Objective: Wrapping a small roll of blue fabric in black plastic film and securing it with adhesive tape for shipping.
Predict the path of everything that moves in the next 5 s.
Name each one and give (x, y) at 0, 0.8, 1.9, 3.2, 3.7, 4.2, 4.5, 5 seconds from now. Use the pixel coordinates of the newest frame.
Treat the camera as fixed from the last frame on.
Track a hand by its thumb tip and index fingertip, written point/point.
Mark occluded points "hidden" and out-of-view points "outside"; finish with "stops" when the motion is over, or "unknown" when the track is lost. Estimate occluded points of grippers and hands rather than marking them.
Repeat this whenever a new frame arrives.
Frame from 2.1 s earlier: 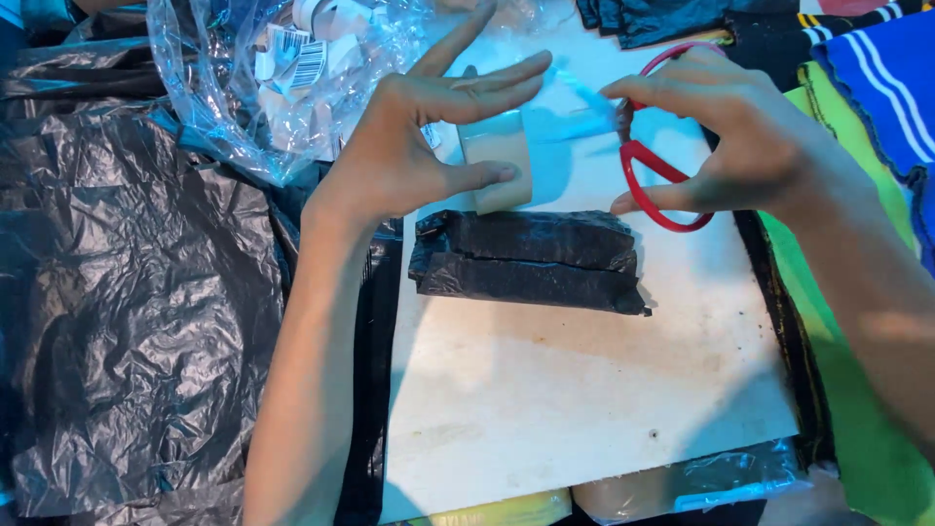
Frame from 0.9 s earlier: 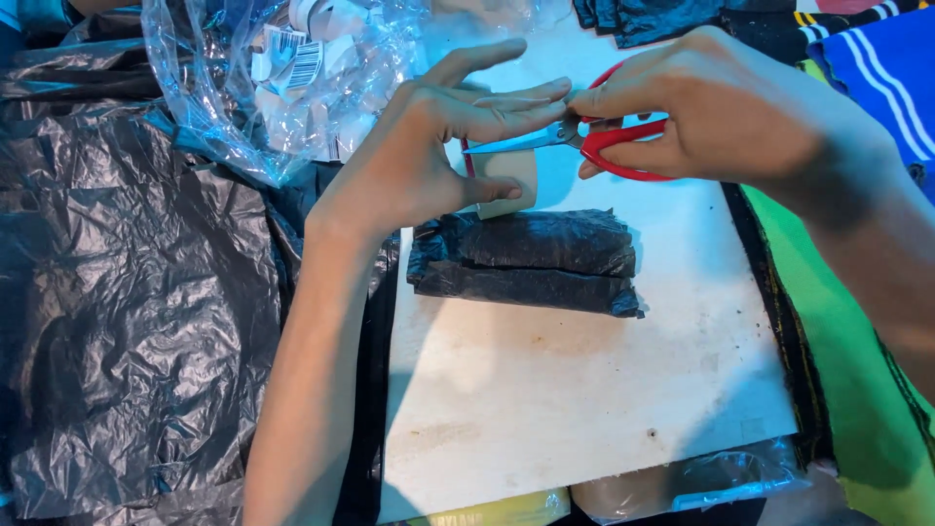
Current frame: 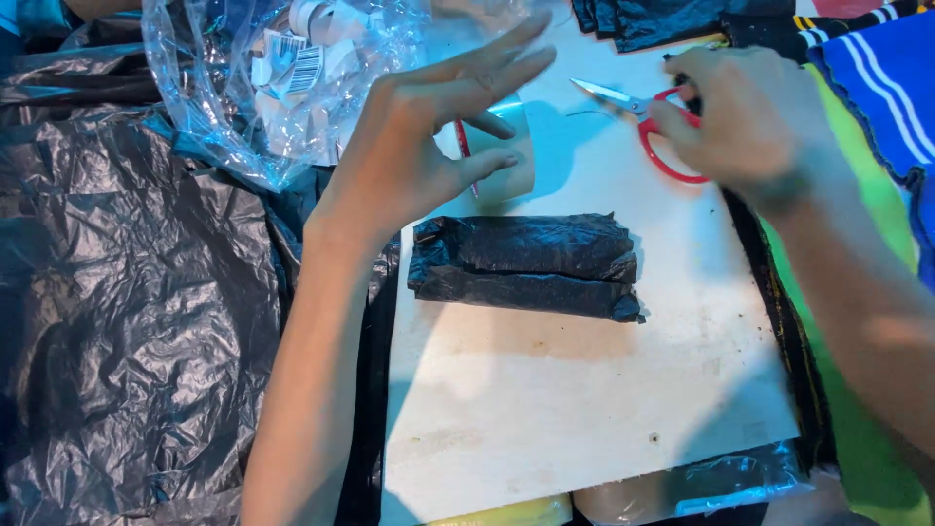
black plastic-wrapped package: (523, 267) (523, 267) (531, 253) (539, 251) (539, 250) (533, 250) stops
clear tape roll with red core: (497, 152) (577, 101) stops
strip of clear tape: hidden hidden hidden (554, 148) (558, 158) (587, 82) (544, 161) (563, 193)
left hand: (518, 155)/(546, 64) (538, 138)/(560, 64) (533, 194)/(539, 68) (476, 221)/(562, 159) (458, 205)/(581, 165) (498, 231)/(536, 204) (502, 237)/(514, 205) (502, 221)/(502, 222)
right hand: (644, 116)/(663, 72) (526, 226)/(539, 173) (539, 227)/(538, 227) (560, 154)/(553, 148) (556, 139)/(558, 144) (615, 93)/(608, 71) (581, 154)/(565, 148) (596, 182)/(570, 205)

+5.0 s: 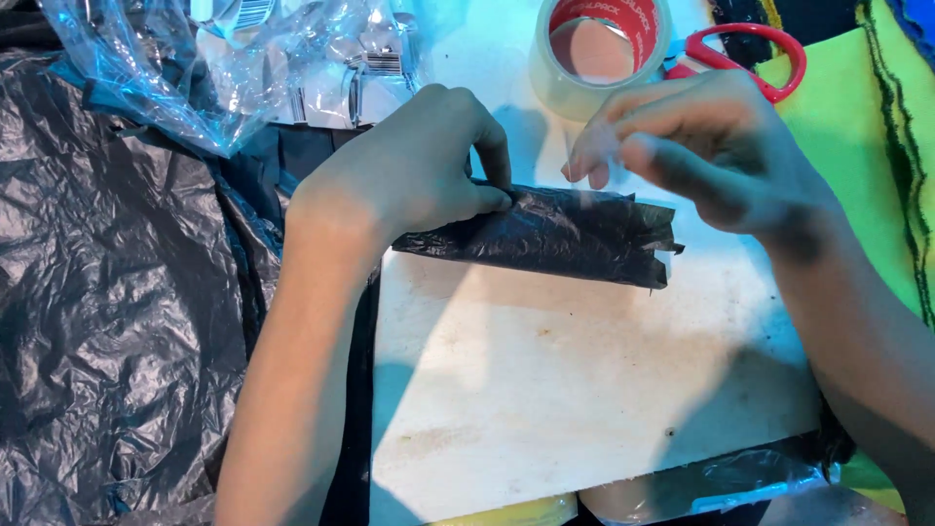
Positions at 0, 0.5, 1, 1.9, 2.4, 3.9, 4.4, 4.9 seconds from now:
black plastic-wrapped package: (535, 231) (534, 234) (548, 181) (530, 222) (535, 213) (562, 199) (567, 178) (574, 124)
strip of clear tape: (581, 164) (574, 147) (568, 104) (541, 189) (532, 153) (701, 100) (669, 168) (636, 115)
left hand: (502, 196)/(503, 196) (506, 210)/(497, 197) (506, 184)/(500, 170) (522, 209)/(534, 150) (501, 231)/(518, 185) (545, 216)/(542, 210) (552, 192)/(555, 163) (578, 137)/(548, 125)
right hand: (629, 150)/(588, 178) (595, 148)/(570, 140) (636, 110)/(597, 92) (574, 270)/(536, 158) (571, 245)/(547, 141) (643, 99)/(751, 19) (622, 171)/(716, 58) (574, 151)/outside

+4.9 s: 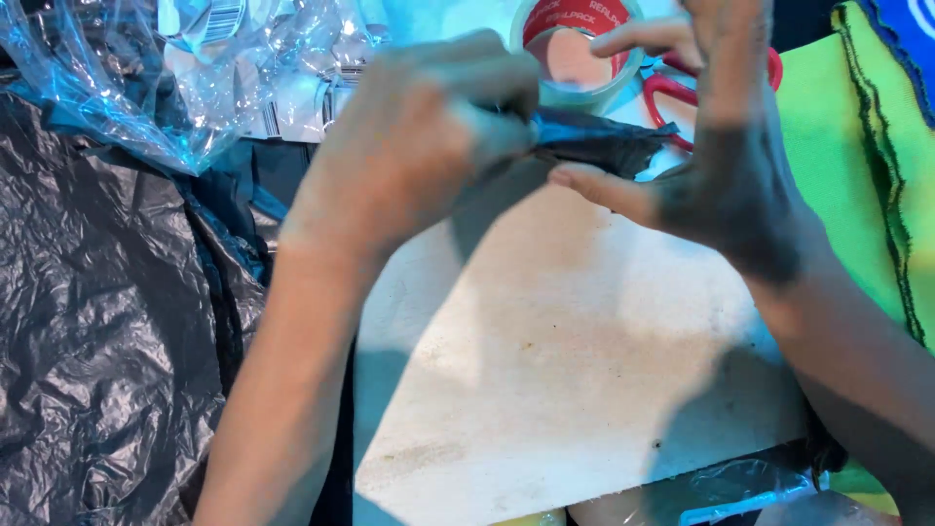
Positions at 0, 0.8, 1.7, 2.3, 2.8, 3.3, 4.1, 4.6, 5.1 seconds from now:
black plastic-wrapped package: (549, 134) (533, 178) (525, 201) (529, 224) (521, 228) stops
strip of clear tape: (608, 127) (560, 50) (554, 56) (572, 79) (556, 83) (532, 92) (599, 136) (561, 153) (570, 128)
left hand: (553, 147)/(522, 136) (484, 185)/(500, 132) (517, 175)/(541, 149) (527, 209)/(513, 190) (516, 194)/(527, 194) (506, 115)/(520, 42) (550, 139)/(573, 54) (547, 139)/(545, 96) (563, 138)/(589, 81)
right hand: (552, 161)/outside (543, 221)/(602, 3) (554, 184)/outside (550, 156)/(609, 13) (574, 143)/(603, 28) (561, 160)/(607, 19) (647, 130)/(660, 32) (593, 114)/(600, 64) (591, 135)/(603, 102)

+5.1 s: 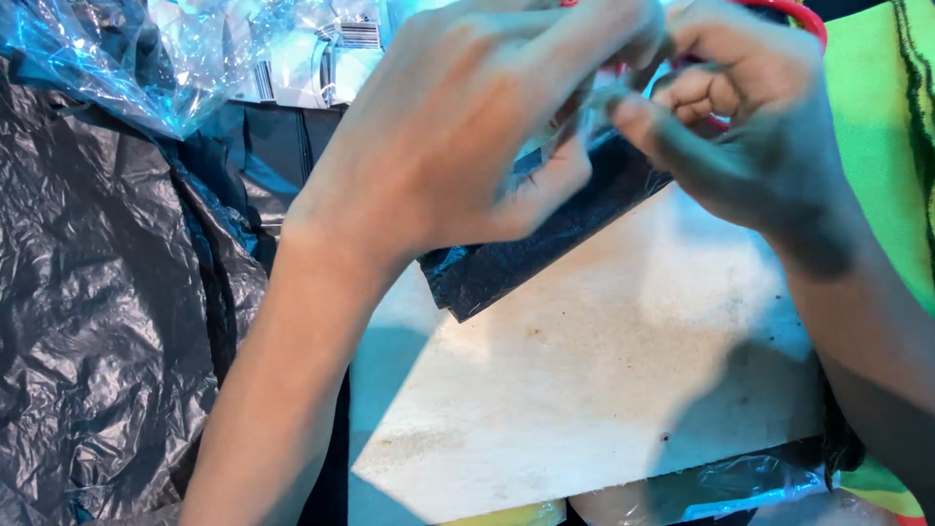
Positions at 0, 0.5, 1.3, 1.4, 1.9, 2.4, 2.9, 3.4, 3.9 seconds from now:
black plastic-wrapped package: (558, 222) (558, 222) (547, 200) (544, 200) (541, 208) (531, 210) stops
strip of clear tape: (602, 99) (611, 89) (626, 73) (627, 71) (617, 128) (585, 170) (550, 190) stops
left hand: (595, 110)/(635, 40) (536, 41)/(531, 10) (557, 177)/(547, 165) (551, 183)/(539, 162) (550, 189)/(510, 197) (543, 187)/(529, 128) (516, 185)/(520, 127) (510, 187)/(516, 131) (551, 210)/(515, 133)
right hand: (624, 109)/(638, 72) (690, 62)/(697, 62) (647, 100)/(662, 34) (635, 116)/(634, 50) (627, 123)/(610, 90) (591, 142)/(605, 133) (580, 214)/(571, 162) (570, 216)/(565, 172) (563, 211)/(568, 159)

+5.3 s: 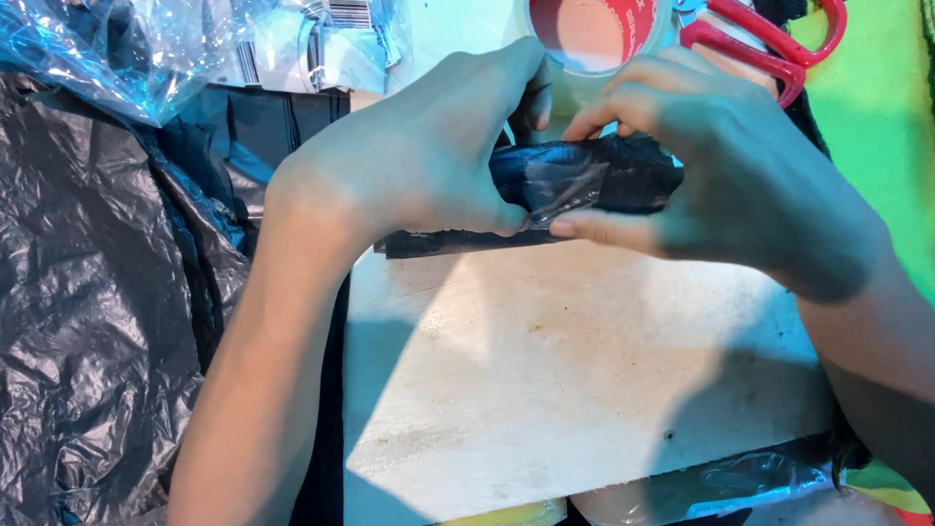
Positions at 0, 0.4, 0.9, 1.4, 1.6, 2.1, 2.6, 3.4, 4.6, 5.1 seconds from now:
black plastic-wrapped package: (533, 190) (535, 190) (545, 199) (549, 195) (550, 197) (556, 206) (561, 207) (547, 168) (589, 108) (550, 79)
left hand: (538, 216)/(530, 133) (538, 210)/(560, 151) (569, 218)/(570, 123) (559, 216)/(564, 115) (564, 218)/(564, 127) (547, 229)/(569, 180) (551, 237)/(517, 173) (569, 211)/(563, 172) (541, 46)/(544, 3) unknown
right hand: (560, 227)/(574, 141) (573, 173)/(584, 164) (570, 170)/(585, 161) (578, 163)/(567, 160) (617, 152)/(565, 157) (655, 178)/(626, 166) (638, 164)/(633, 151) (702, 104)/(737, 8) (571, 237)/(561, 110) (610, 212)/(586, 141)

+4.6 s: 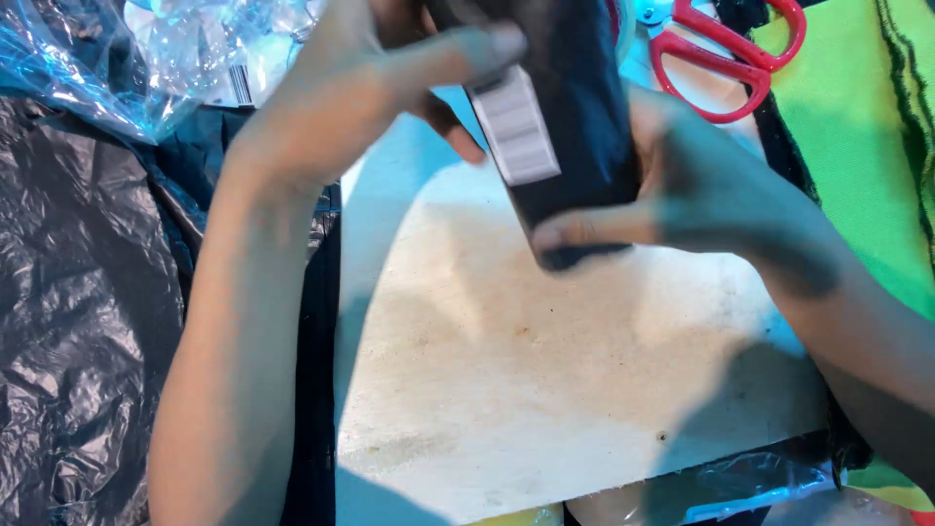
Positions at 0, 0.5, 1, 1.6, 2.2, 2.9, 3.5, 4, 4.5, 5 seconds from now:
black plastic-wrapped package: (555, 117) (524, 94) (527, 47) (509, 182) (554, 233) (471, 232) (425, 188) (429, 202) (438, 216) (427, 239)
right hand: (549, 240)/(534, 121) (586, 216)/(561, 150) (632, 115)/(619, 58) (620, 113)/(604, 87) (597, 109)/(594, 112) (438, 132)/(424, 60) (411, 68)/outside (451, 92)/(454, 78) (448, 101)/(454, 105) (432, 138)/(413, 121)

